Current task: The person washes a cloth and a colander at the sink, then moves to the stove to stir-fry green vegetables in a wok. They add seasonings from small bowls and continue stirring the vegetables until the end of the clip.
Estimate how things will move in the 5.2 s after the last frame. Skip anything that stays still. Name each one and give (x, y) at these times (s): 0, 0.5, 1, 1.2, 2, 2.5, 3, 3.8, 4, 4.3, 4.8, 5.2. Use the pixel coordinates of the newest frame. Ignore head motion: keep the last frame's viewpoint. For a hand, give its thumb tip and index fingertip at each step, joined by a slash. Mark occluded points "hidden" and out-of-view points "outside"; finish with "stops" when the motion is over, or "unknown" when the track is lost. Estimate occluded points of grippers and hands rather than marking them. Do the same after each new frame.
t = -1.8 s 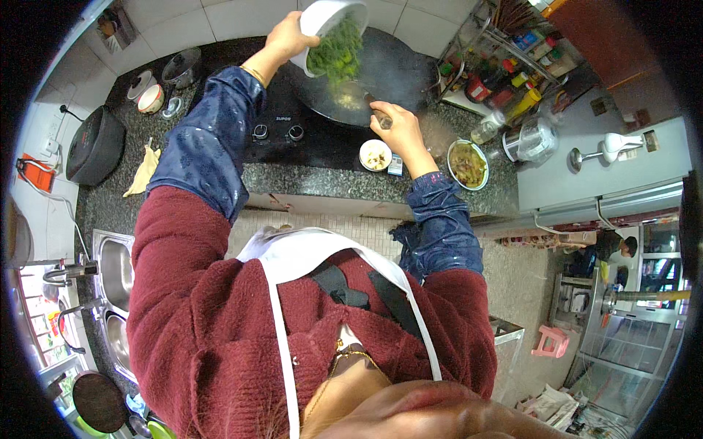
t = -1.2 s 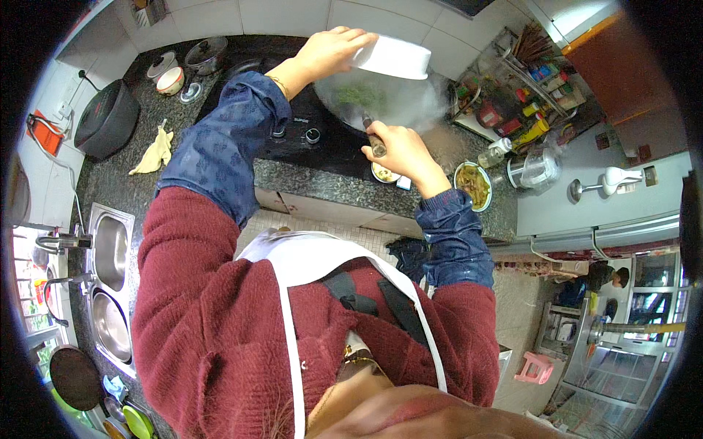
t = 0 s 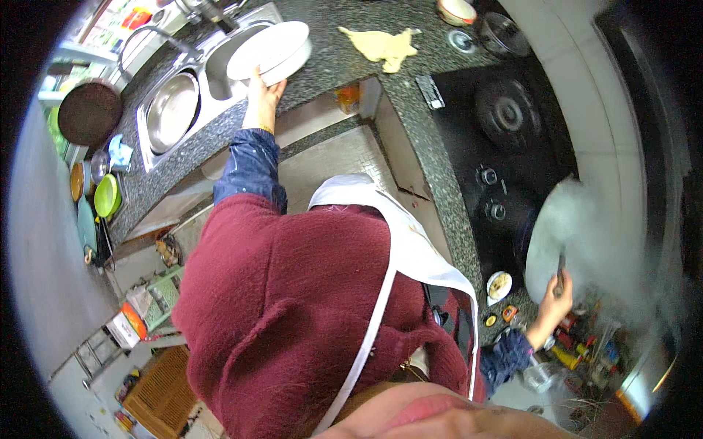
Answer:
white plastic colander: (270, 53) (182, 97) (230, 67) (233, 62) (234, 60) (248, 54) (240, 51) (270, 46) (265, 45) (256, 46) (258, 44) (273, 42)
metal ladle with wooden handle: (561, 261) (557, 275) (550, 278) (556, 273) (568, 248) (553, 270) (565, 269) (551, 277) (566, 293) (563, 283) (567, 244) (550, 274)
left hand: (262, 65)/(261, 70) (201, 116)/(201, 113) (219, 77)/(201, 88) (229, 69)/(203, 77) (213, 77)/(192, 87) (221, 70)/(201, 79) (215, 66)/(196, 75) (235, 57)/(217, 65) (233, 57)/(216, 64) (228, 60)/(212, 66) (230, 57)/(213, 64) (241, 54)/(230, 59)
right hand: (557, 277)/(565, 270) (566, 292)/(570, 289) (556, 294)/(560, 289) (558, 289)/(563, 288) (562, 264)/(570, 261) (551, 282)/(557, 279) (570, 293)/(570, 291) (551, 290)/(558, 283) (571, 301)/(574, 301) (571, 298)/(567, 297) (560, 263)/(568, 256) (544, 285)/(552, 277)

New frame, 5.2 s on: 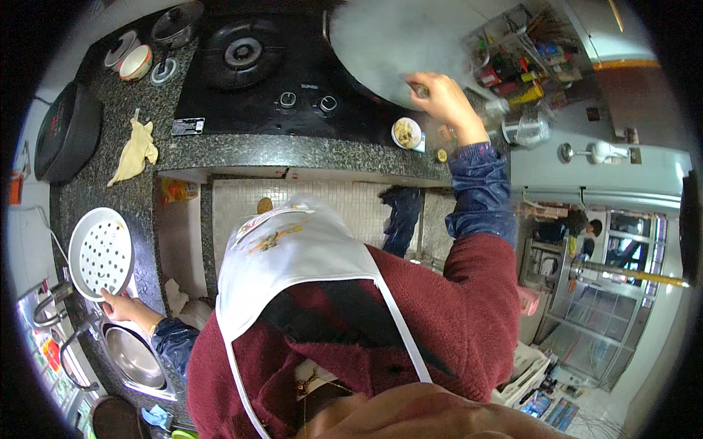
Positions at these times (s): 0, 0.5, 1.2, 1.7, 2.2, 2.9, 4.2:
white plastic colander: (101, 255) (109, 287) (115, 289) (118, 278) (116, 289) (114, 270) (112, 269)
left hand: (102, 288)/(104, 297) (120, 319)/(122, 318) (123, 320)/(128, 314) (130, 304)/(133, 299) (106, 308)/(113, 319) (127, 302)/(125, 304) (116, 299)/(116, 296)
right hand: (417, 93)/(414, 80) (402, 77)/(408, 60) (79, 258)/(75, 265) (94, 246)/(89, 237) (123, 259)/(125, 257) (115, 241)/(110, 233) (114, 243)/(110, 233)

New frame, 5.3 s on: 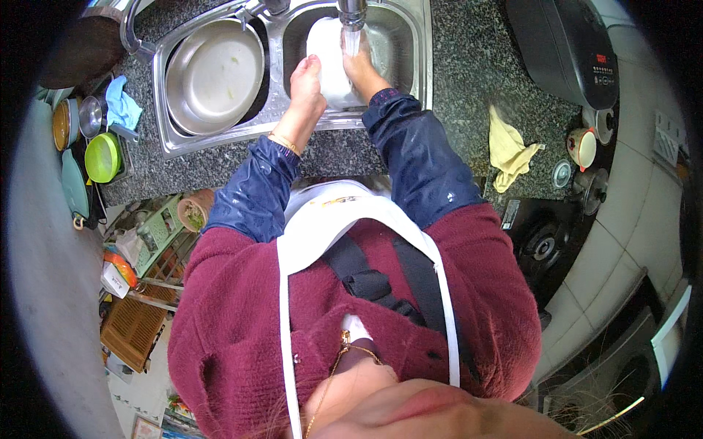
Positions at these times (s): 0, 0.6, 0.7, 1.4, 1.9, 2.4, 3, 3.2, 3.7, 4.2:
white plastic colander: (333, 60) (351, 64) (343, 65) (267, 71) (107, 107) (57, 118) (207, 130) (362, 65) hidden hidden
left hand: (315, 56)/(324, 54) (317, 62)/(323, 60) (313, 68)/(318, 65) (218, 83)/(236, 73) (85, 146)/(94, 127) (56, 128)/(52, 134) (194, 159)/(184, 137) (187, 110)/(160, 86) (216, 138)/(188, 130) (256, 170)/(234, 166)
right hand: (342, 37)/(352, 26) outside outside outside (387, 79)/(386, 78) (351, 100)/(357, 99) (247, 173)/(257, 138) (341, 138)/(367, 128) unknown

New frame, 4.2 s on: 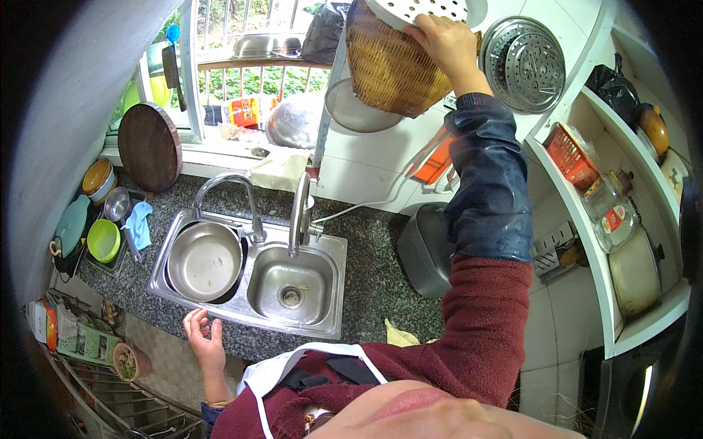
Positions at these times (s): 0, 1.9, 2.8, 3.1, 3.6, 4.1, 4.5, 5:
left hand: (219, 321)/(207, 311) (331, 413)/(342, 407) unknown
right hand: (406, 29)/(424, 26) outside outside unknown

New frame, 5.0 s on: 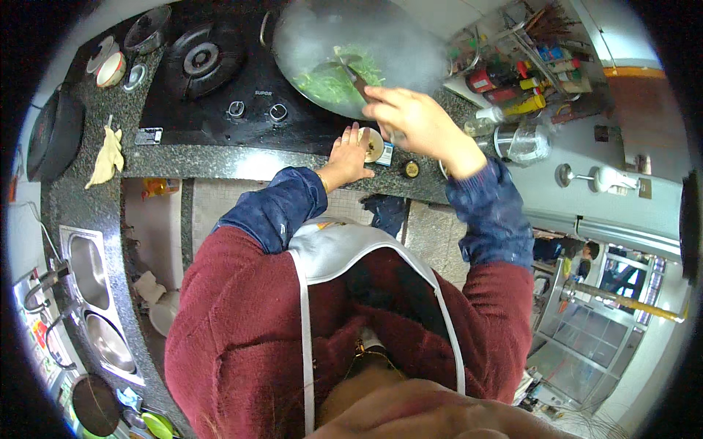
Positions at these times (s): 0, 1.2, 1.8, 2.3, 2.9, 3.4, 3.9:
metal ladle with wooden handle: (356, 79) (443, 76) (385, 73) (397, 84) (450, 72) (358, 48) (404, 76)
sliced green vegetables: (338, 79) (356, 59) (331, 66) (344, 60) (344, 60) (333, 54) (350, 58)
small white bowl of garlic: (369, 144) (173, 125) stops
left hand: (370, 173)/(366, 129) (191, 134)/(159, 114) (180, 120)/(178, 105) (163, 105)/(166, 99) (331, 38)/(339, 27) (241, 73)/(238, 57) (229, 187)/(223, 177)
right hand: (387, 124)/(373, 111) (466, 63)/(467, 66) (415, 99)/(416, 86) (435, 120)/(436, 106) (463, 67)/(467, 66) (370, 71)/(363, 56) (414, 87)/(413, 75)

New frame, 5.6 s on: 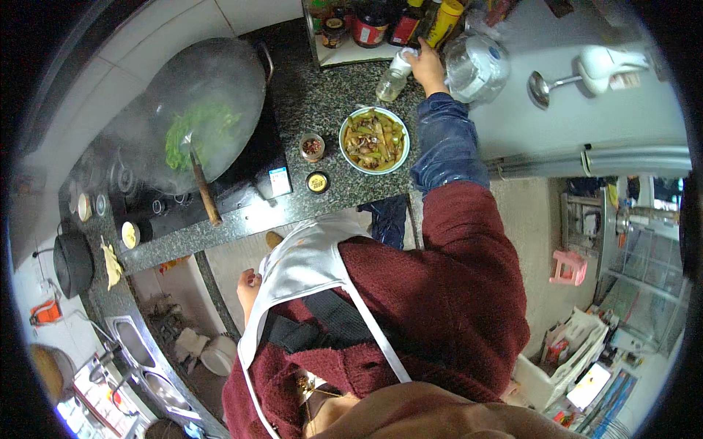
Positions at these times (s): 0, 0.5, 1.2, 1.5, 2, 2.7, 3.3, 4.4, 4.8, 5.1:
metal ladle with wooden handle: (198, 172) (198, 172) (198, 172) (198, 172) (198, 172) (198, 172) (198, 172) (198, 172) (197, 169) (165, 181)
small seasoning spoon: hidden hidden (406, 57) (407, 58) (409, 61) (413, 55) (228, 44) hidden hidden hidden
left hand: (254, 274)/(251, 271) (267, 278)/(262, 275) (271, 281)/(266, 278) (272, 281)/(268, 277) (272, 281)/(268, 277) (274, 271)/(270, 268) (268, 281)/(263, 278) (291, 309)/(307, 299) (165, 382)/(174, 370) (146, 420)/(154, 413)
right hand: (406, 53)/(421, 41) (421, 55)/(419, 53) (409, 70)/(407, 66) (418, 64)/(417, 61) (422, 60)/(418, 60) (427, 47)/(420, 45) (230, 16)/(225, 21) (278, 125)/(262, 103) (207, 189)/(194, 182) (169, 196)/(158, 193)

